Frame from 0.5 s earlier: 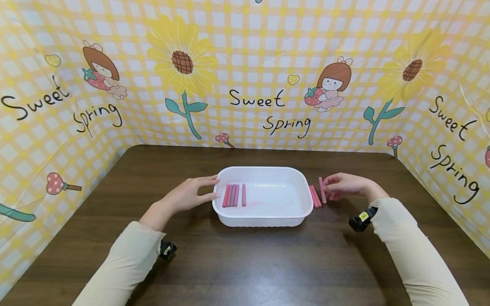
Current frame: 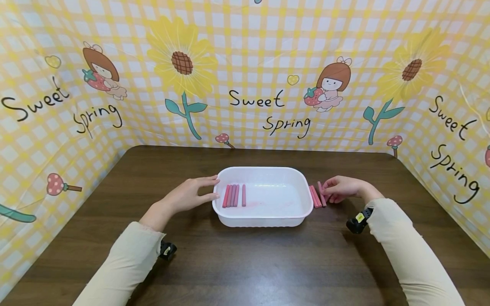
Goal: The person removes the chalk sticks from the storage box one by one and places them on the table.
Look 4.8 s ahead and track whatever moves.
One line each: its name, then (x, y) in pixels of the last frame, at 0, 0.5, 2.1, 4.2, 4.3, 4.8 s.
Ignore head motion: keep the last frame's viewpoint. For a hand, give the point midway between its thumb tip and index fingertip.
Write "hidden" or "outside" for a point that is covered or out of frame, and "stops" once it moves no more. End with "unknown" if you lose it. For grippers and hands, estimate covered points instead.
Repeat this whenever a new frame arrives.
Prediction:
right hand: (312, 193) (312, 194) (275, 174) (238, 192) stops

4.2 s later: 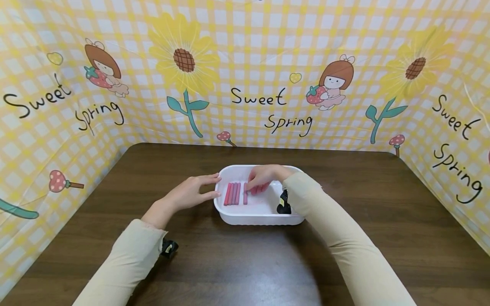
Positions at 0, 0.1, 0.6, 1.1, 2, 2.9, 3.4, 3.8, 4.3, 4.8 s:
light pink chalk stick: (246, 194) (246, 194) (245, 194) (247, 192) (257, 179) (274, 177) (287, 177) (298, 176) (311, 177) (320, 181)
right hand: (239, 190) (239, 191) (238, 192) (240, 190) (248, 178) (264, 176) (277, 176) (287, 176) (300, 176) (310, 180)

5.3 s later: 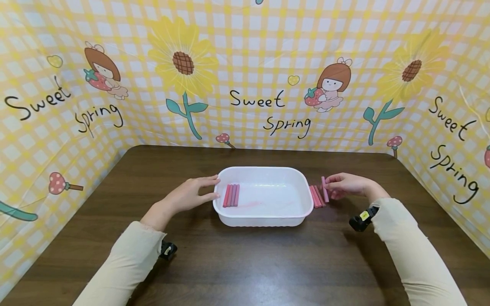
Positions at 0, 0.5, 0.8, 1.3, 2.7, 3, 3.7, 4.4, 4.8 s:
right hand: (314, 187) (315, 191) (314, 192) (315, 191) (277, 173) (267, 174) (248, 178) (238, 184) (234, 188)

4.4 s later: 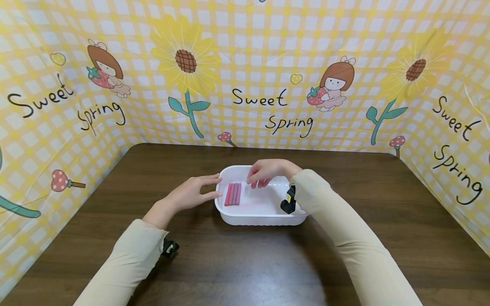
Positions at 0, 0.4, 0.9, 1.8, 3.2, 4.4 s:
mauve pink chalk stick: (239, 194) (239, 194) (239, 194) (241, 194) (260, 179) (288, 177)
right hand: (240, 183) (236, 187) (233, 192) (234, 193) (252, 177) (279, 176)

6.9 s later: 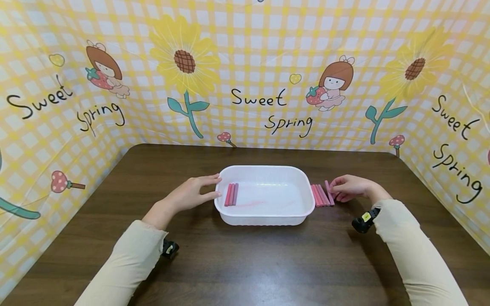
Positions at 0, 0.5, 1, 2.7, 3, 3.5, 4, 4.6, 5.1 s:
right hand: (319, 191) (319, 193) (317, 183) (260, 172) (250, 175) (240, 178) (233, 183) (231, 191) (230, 192)

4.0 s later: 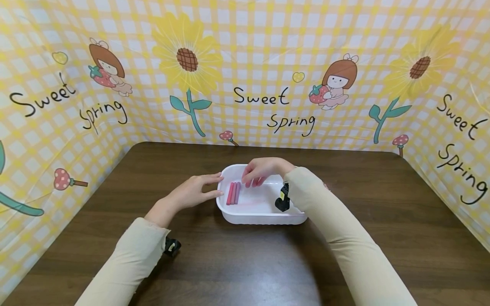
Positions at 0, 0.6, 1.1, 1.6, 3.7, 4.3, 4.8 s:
purple chalk stick: (237, 193) (237, 193) (237, 193) (238, 194) (273, 172) (286, 173) (297, 175)
right hand: (235, 182) (233, 190) (231, 191) (231, 191) (263, 171) (276, 172) (287, 174)

